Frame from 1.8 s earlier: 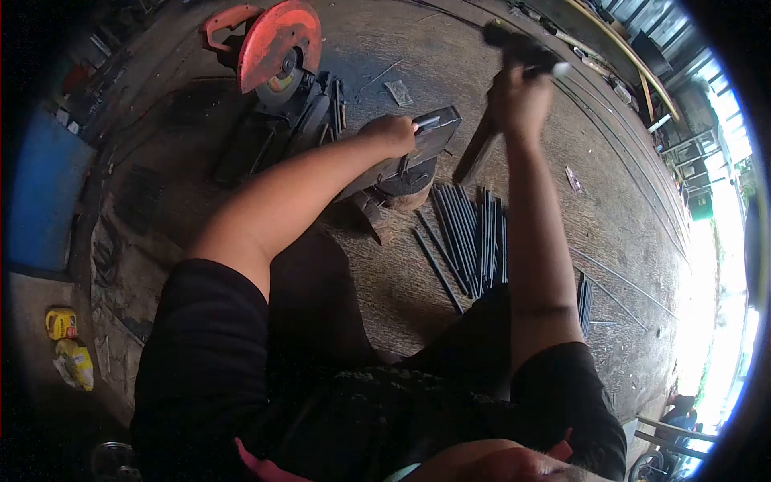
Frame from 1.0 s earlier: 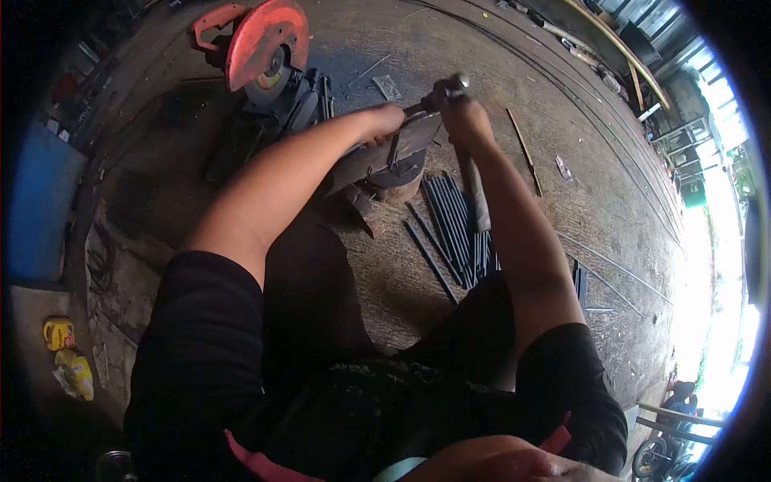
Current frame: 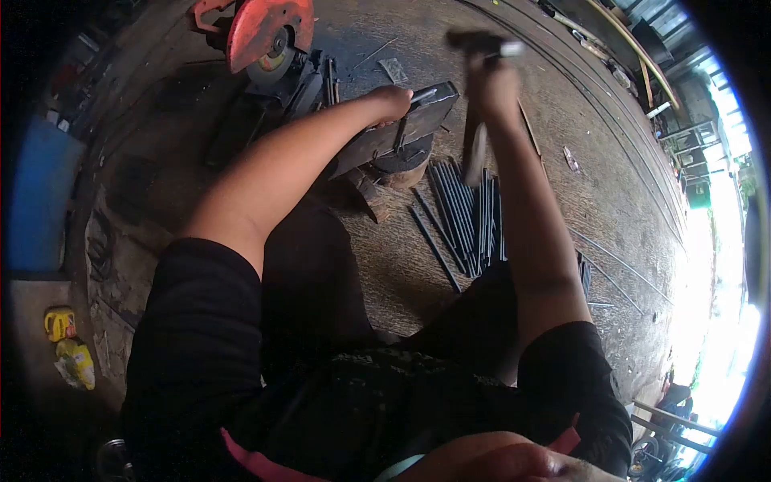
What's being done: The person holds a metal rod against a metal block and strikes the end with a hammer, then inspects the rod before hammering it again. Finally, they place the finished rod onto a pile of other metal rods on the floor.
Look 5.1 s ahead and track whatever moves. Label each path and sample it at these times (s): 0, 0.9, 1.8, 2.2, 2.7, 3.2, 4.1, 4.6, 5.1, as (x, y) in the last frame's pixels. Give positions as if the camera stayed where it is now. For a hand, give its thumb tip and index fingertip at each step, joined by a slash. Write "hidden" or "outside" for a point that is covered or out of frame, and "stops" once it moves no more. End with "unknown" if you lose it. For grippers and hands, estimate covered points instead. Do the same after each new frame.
ball-peen hammer with wooden handle: (482, 90) (487, 97) (472, 111) (503, 72) (508, 76) (486, 110) (485, 90) (509, 59) (514, 72)
short grey metal rod: (385, 111) (387, 112) (381, 118) (389, 109) (388, 108) (389, 107) (386, 106) (373, 101) (380, 102)
left hand: (411, 94)/(398, 113) (408, 97)/(400, 115) (409, 97)/(403, 113) (414, 95)/(400, 103) (416, 96)/(402, 102) (415, 103)/(400, 104) (416, 104)/(408, 100) (411, 100)/(403, 97) (411, 98)/(398, 101)
right hand: (464, 48)/(476, 57) (461, 51)/(477, 58) (455, 63)/(465, 71) (495, 22)/(495, 43) (506, 23)/(502, 49) (464, 61)/(475, 72) (468, 45)/(477, 64) (503, 12)/(503, 22) (501, 20)/(512, 31)

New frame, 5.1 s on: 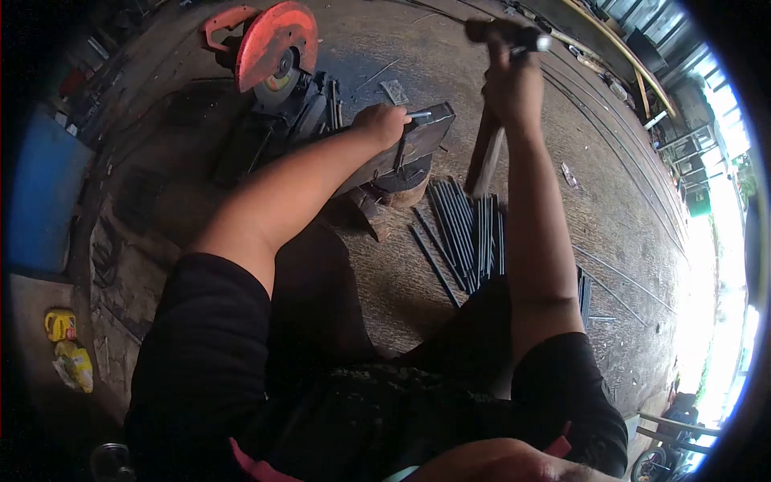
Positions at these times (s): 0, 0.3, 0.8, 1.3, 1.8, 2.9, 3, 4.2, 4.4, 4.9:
ball-peen hammer with wooden handle: (500, 90) (461, 152) (464, 179) (408, 264) (415, 266) stops
short grey metal rod: (379, 123) (383, 126) (377, 133) (386, 136) (431, 159) (484, 183) (486, 181) (479, 170) (573, 162) (547, 146)
left hand: (409, 119)/(397, 121) (407, 119)/(396, 125) (403, 116)/(396, 132) (415, 100)/(413, 117) (460, 117)/(446, 119) (482, 50)/(501, 77) (479, 49)/(497, 73) (387, 9)/(506, 45) (376, 9)/(483, 35) outside/(518, 3)
right hand: (489, 41)/(501, 51) (440, 108)/(453, 110) (435, 168)/(442, 166) (405, 261)/(414, 254) (414, 218)/(409, 208) (468, 229)/(469, 211) (469, 228)/(478, 211) (478, 212)/(470, 199) (594, 164)/(583, 149) (573, 159)/(561, 143)

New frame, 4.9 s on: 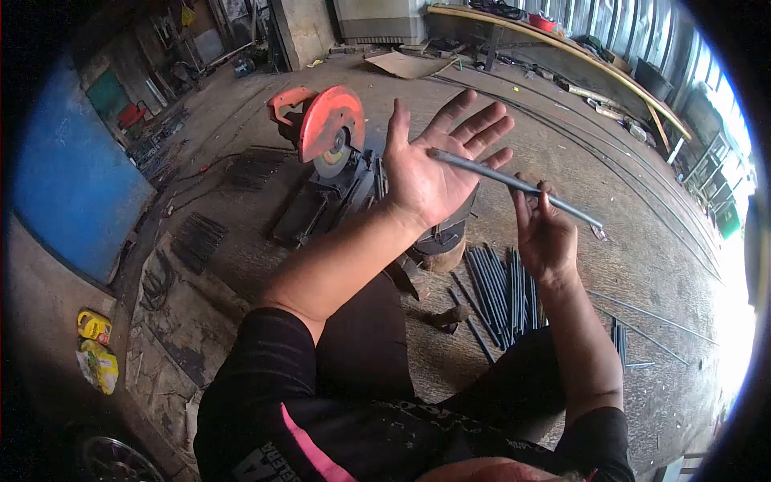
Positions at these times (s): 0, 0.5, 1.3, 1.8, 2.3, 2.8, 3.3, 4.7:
short grey metal rod: (518, 184) (509, 192) (499, 194) (459, 218) (491, 225) (623, 281) (577, 355) (608, 360)
left hand: (397, 101)/(476, 91) (378, 98)/(448, 82) (385, 98)/(444, 100) (379, 100)/(436, 112) (456, 126)/(502, 138) (627, 249)/(628, 254) (591, 340)/(581, 338) (598, 348)/(598, 340)
right hand: (550, 193)/(541, 183) (544, 184)/(520, 189) (535, 193)/(500, 202) (481, 226)/(493, 224) (494, 259)/(491, 259) (628, 313)/(628, 310) (581, 360)/(582, 362) (612, 357)/(618, 357)

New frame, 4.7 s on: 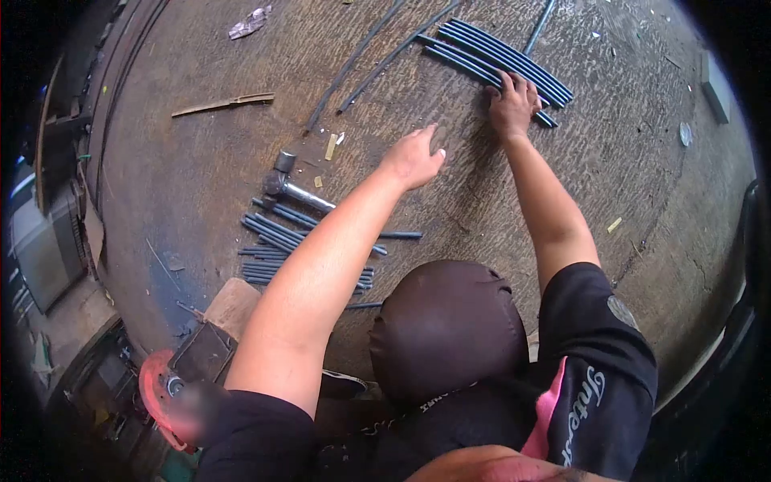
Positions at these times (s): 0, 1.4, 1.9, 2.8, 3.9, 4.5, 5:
left hand: (442, 151)/(430, 125) (426, 159)/(418, 141) (431, 166)/(425, 149) (408, 166)/(402, 150) (352, 187)/(347, 172) (205, 316)/(205, 309) (259, 342)/(258, 333)
right hand: (490, 86)/(499, 74) (510, 73)/(518, 54) (509, 43)/(513, 40) (486, 48)/(486, 48) (451, 68)/(457, 68) (210, 308)/(206, 293) (285, 349)/(292, 339)

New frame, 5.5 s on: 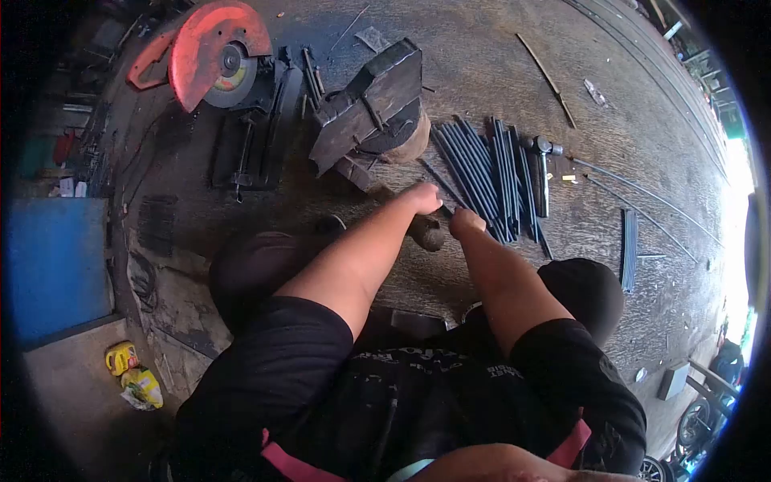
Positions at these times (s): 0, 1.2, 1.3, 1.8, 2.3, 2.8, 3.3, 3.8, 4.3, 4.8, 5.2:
ball-peen hammer with wooden handle: (422, 229) (422, 229) (422, 229) (426, 244) (425, 245) (431, 311) stops
short grey metal rod: (443, 210) (426, 95) (407, 89) (335, 78) (312, 95) (374, 48) (439, 87) (457, 97) (415, 156) (368, 183) (369, 187)
left hand: (441, 203)/(434, 197) (427, 74)/(422, 86) (398, 37)/(401, 53) (351, 60)/(342, 75) (324, 53)/(333, 75) (318, 3)/(333, 0) (403, 108)/(404, 68) (431, 89)/(421, 92) (393, 213)/(439, 155) (106, 29)/outside unknown
right hand: (456, 216)/(458, 216) (423, 161)/(443, 166) (411, 207)/(435, 203) (438, 280)/(436, 266) (428, 266)/(425, 253) (393, 139)/(382, 113) (486, 153)/(478, 136) (489, 148)/(495, 116) (427, 275)/(439, 246) (395, 275)/(387, 252) (392, 265)/(374, 237)

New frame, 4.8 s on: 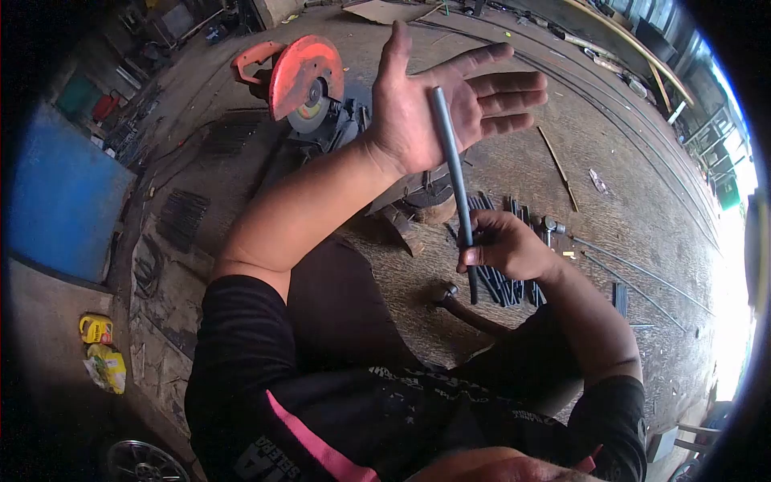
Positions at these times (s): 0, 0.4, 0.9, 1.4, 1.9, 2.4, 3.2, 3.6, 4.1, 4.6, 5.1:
short grey metal rod: (459, 193) (461, 194) (513, 174) (476, 204) (472, 210) (477, 215) (439, 298) (444, 281) (449, 265) (443, 261) (431, 268)
left hand: (389, 24)/(516, 54) (390, 22)/(509, 48) (410, 41)/(483, 63) (442, 50)/(554, 100) (452, 55)/(559, 109) (476, 70)/(559, 150) (399, 106)/(567, 200) (401, 93)/(551, 146) (393, 80)/(537, 133) (367, 76)/(523, 118) (356, 68)/(525, 112)
right hand: (463, 258)/(458, 244) (465, 248)/(453, 230) (522, 178)/(494, 186) (467, 215)/(471, 217) (461, 224)/(462, 222) (457, 240)/(465, 226) (426, 338)/(429, 293) (431, 306)/(439, 286) (440, 286)/(446, 270) (432, 283)/(443, 263) (447, 301)/(428, 264)

